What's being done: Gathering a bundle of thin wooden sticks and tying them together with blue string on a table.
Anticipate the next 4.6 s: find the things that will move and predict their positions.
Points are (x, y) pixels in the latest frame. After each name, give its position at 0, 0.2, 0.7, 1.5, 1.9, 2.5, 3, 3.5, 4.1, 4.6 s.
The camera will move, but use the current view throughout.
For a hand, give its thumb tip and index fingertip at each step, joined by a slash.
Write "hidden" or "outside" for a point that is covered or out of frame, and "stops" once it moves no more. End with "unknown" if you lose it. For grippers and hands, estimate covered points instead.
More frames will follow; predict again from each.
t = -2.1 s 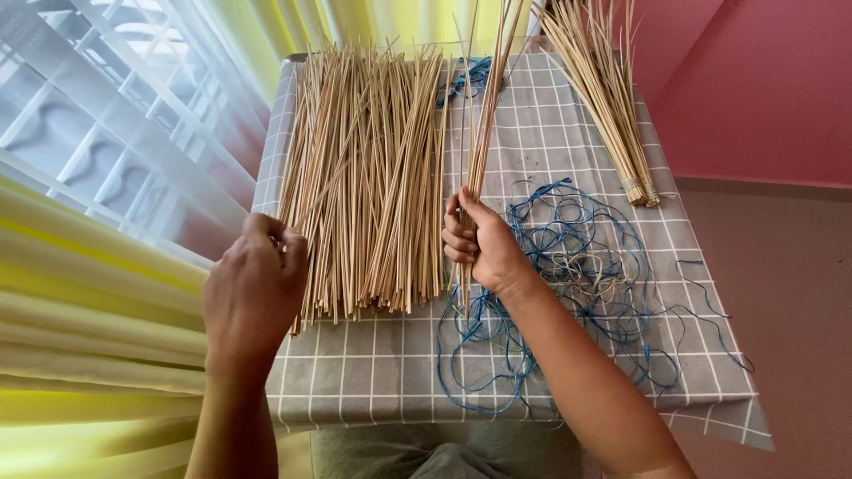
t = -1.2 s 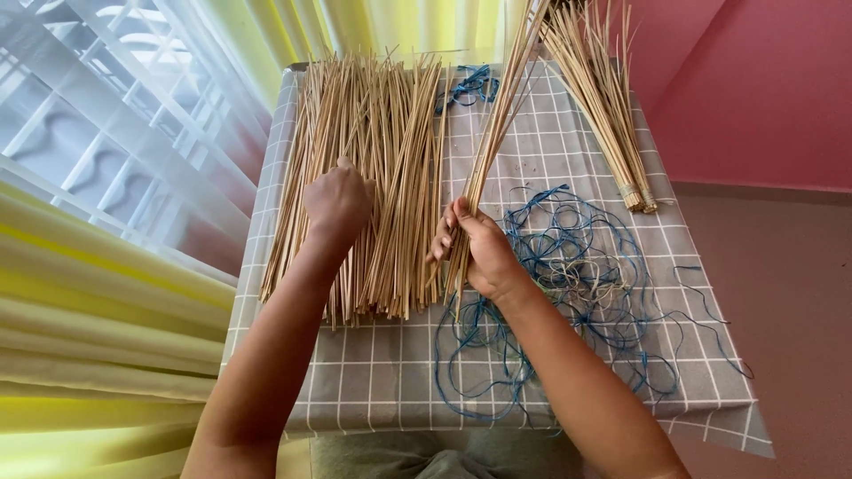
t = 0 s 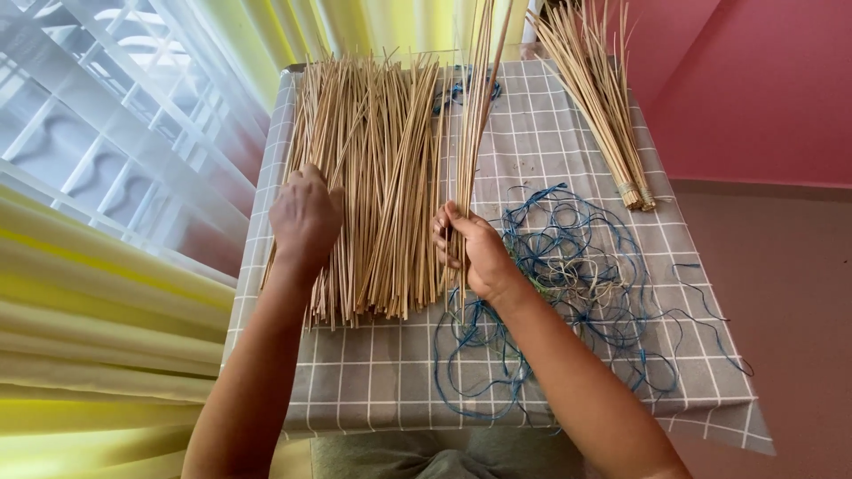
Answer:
bundle of thin wooden sticks: (470, 144) (480, 144) (478, 143) (450, 148) (444, 147) (475, 144) (479, 143) (491, 144) (474, 145) (498, 145)
thin wooden stick: (341, 153) (336, 158) (339, 159) (402, 175) (422, 163) (439, 159) (444, 157) (458, 150) hidden hidden
thin wooden stick: hidden hidden hidden hidden hidden hidden hidden (365, 170) (438, 165) (460, 152)
left hand: (340, 188)/(324, 192) (334, 198)/(324, 210) (325, 203)/(324, 207) (404, 187)/(405, 184) (423, 182)/(420, 177) (393, 220)/(378, 227) (386, 225)/(372, 230) (368, 203)/(362, 203) (431, 231)/(432, 230) (416, 231)/(398, 234)
right hand: (451, 199)/(443, 222) (451, 201)/(442, 222) (455, 200)/(448, 219) (426, 219)/(420, 224) (420, 220)/(426, 237) (452, 198)/(443, 218) (455, 197)/(445, 217) (465, 190)/(451, 211) (437, 203)/(433, 216) (463, 191)/(453, 210)

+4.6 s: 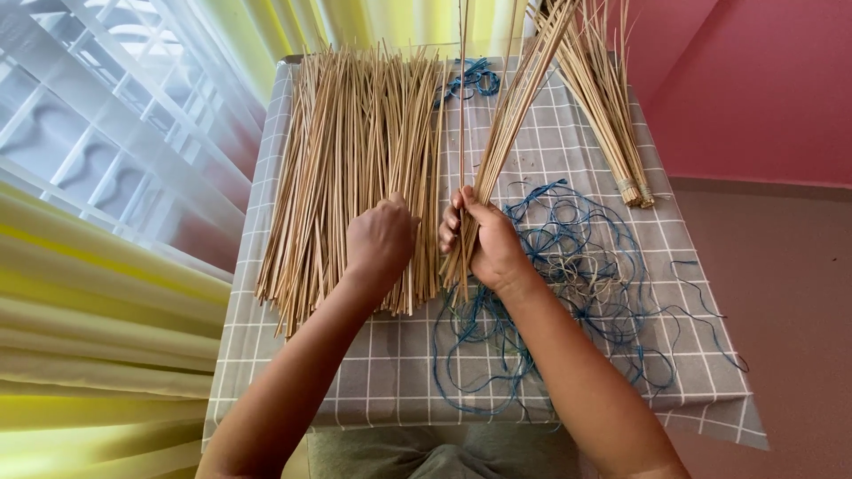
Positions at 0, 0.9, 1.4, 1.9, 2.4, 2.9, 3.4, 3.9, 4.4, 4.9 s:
bundle of thin wooden sticks: (501, 140) (488, 140) (508, 139) (505, 141) (492, 141) (504, 142) (509, 142) (471, 142) (495, 144) (472, 144)
thin wooden stick: hidden (443, 167) (475, 165) hidden hidden hidden hidden hidden hidden hidden
thin wooden stick: hidden hidden hidden hidden (446, 169) (472, 155) (475, 148) hidden hidden hidden
left hand: (415, 227)/(397, 229) (450, 224)/(445, 228) (434, 210)/(426, 210) (411, 201)/(403, 217) (449, 217)/(447, 219) (412, 213)/(398, 211) (407, 204)/(394, 210) (434, 165)/(437, 175) (398, 221)/(384, 231) (408, 225)/(410, 237)
right hand: (465, 186)/(454, 205) (451, 193)/(446, 202) (481, 180)/(473, 191) (480, 180)/(471, 191) (466, 185)/(444, 193) (474, 185)/(464, 202) (475, 183)/(464, 200) (453, 194)/(444, 214) (465, 184)/(454, 205) (450, 197)/(438, 219)

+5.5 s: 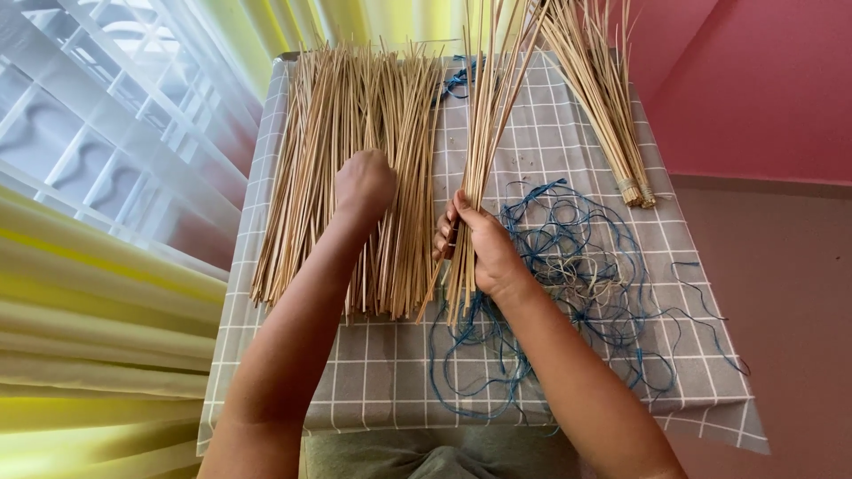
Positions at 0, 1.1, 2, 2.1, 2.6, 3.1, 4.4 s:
bundle of thin wooden sticks: (482, 141) (482, 142) (487, 142) (487, 142) (489, 143) (460, 145) (474, 141)
thin wooden stick: hidden hidden hidden hidden (360, 140) (428, 162) (442, 144)
left hand: (390, 177)/(380, 183) (409, 160)/(408, 150) (372, 192)/(361, 196) (367, 189)/(362, 196) (354, 150)/(351, 154) (421, 172)/(425, 178) (375, 187)/(376, 201)
right hand: (457, 190)/(449, 218) (461, 190)/(445, 212) (456, 190)/(447, 213) (457, 190)/(447, 212) (460, 191)/(449, 211) (442, 203)/(429, 221) (452, 196)/(438, 212)

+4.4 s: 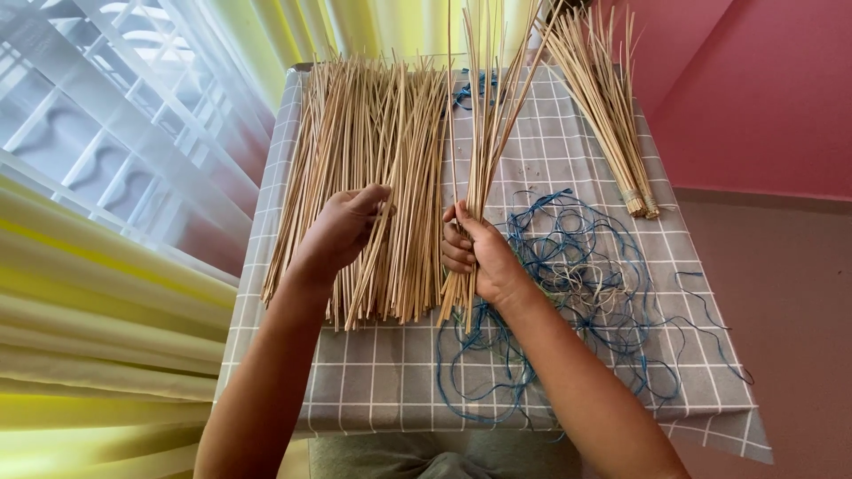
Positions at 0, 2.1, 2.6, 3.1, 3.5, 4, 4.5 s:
bundle of thin wooden sticks: (485, 150) (502, 149) (504, 146) (509, 145) (509, 147) (507, 147) (482, 145)
right hand: (461, 203)/(448, 218) (475, 198)/(448, 212) (473, 200)/(464, 223) (481, 192)/(471, 215) (481, 193)/(472, 215) (478, 191)/(467, 214) (464, 199)/(443, 216)

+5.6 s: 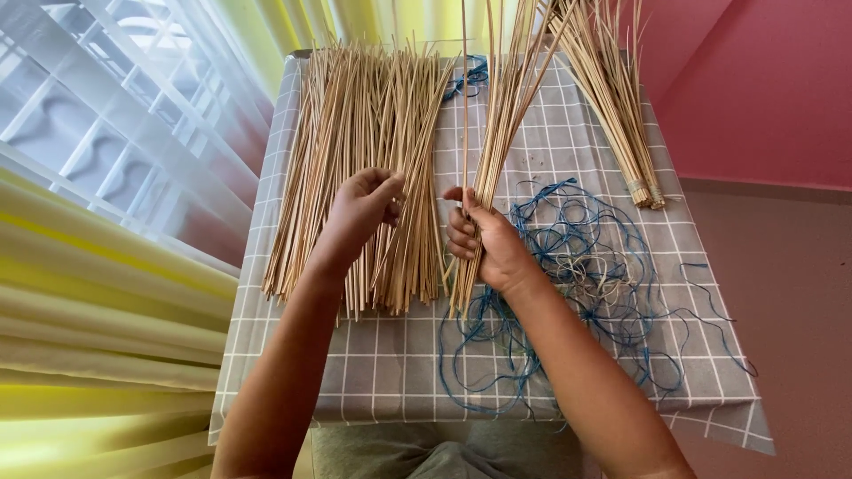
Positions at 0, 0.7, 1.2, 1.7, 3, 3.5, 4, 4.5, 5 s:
bundle of thin wooden sticks: (497, 140) (494, 142) (488, 141) (518, 142) (516, 139) (520, 138) (502, 138) (506, 140) (510, 139)
thin wooden stick: (398, 166) (467, 148) hidden hidden hidden hidden hidden hidden hidden
thin wooden stick: hidden hidden hidden hidden (392, 165) (385, 154) (479, 161) (478, 153) (483, 145)
left hand: (400, 181)/(401, 188) (404, 221)/(391, 223) (434, 221)/(433, 227) (438, 242)/(430, 243) (382, 200)/(375, 205) (374, 179)/(380, 183) (455, 213)/(455, 214) (402, 210)/(392, 217) (400, 208)/(391, 211)
right hand: (468, 189)/(447, 199) (462, 191)/(452, 210) (466, 190)/(439, 193) (483, 180)/(472, 202) (481, 183)/(470, 201) (485, 181)/(473, 198) (464, 191)/(447, 198) (468, 186)/(457, 203) (476, 185)/(464, 198)

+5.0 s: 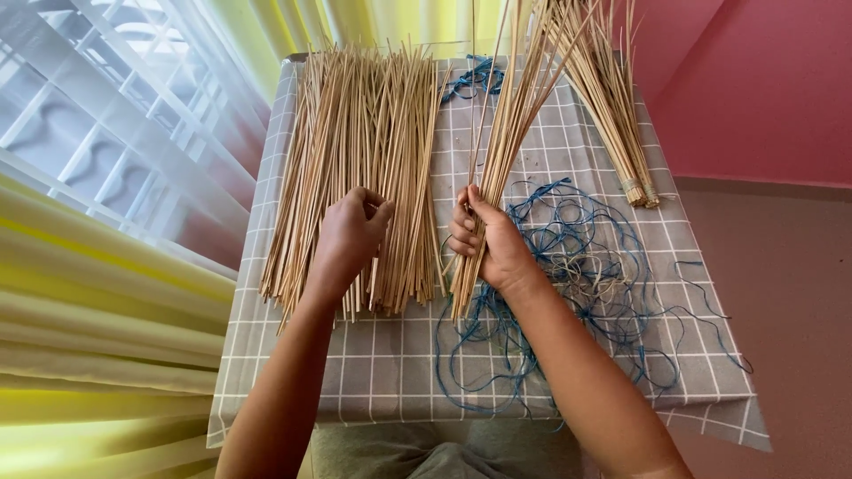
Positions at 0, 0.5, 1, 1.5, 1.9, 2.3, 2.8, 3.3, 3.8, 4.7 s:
thin wooden stick: hidden hidden hidden (423, 174) (438, 173) (460, 162) (466, 152) hidden hidden hidden
thin wooden stick: hidden hidden hidden hidden hidden hidden hidden (464, 167) (478, 153) (478, 153)
left hand: (397, 210)/(388, 213) (415, 221)/(410, 220) (410, 221)/(399, 226) (419, 221)/(420, 219) (435, 227)/(435, 227) (417, 215)/(421, 221) (418, 230)/(404, 235) (447, 238)/(444, 242) (418, 210)/(401, 214) (401, 217)/(392, 219)
right hand: (471, 186)/(460, 199) (465, 192)/(451, 210) (468, 187)/(455, 206) (476, 184)/(450, 192) (445, 202)/(437, 204) (452, 197)/(442, 201) (468, 188)/(457, 199) (464, 188)/(445, 193) (469, 189)/(458, 204) (468, 188)/(458, 204)

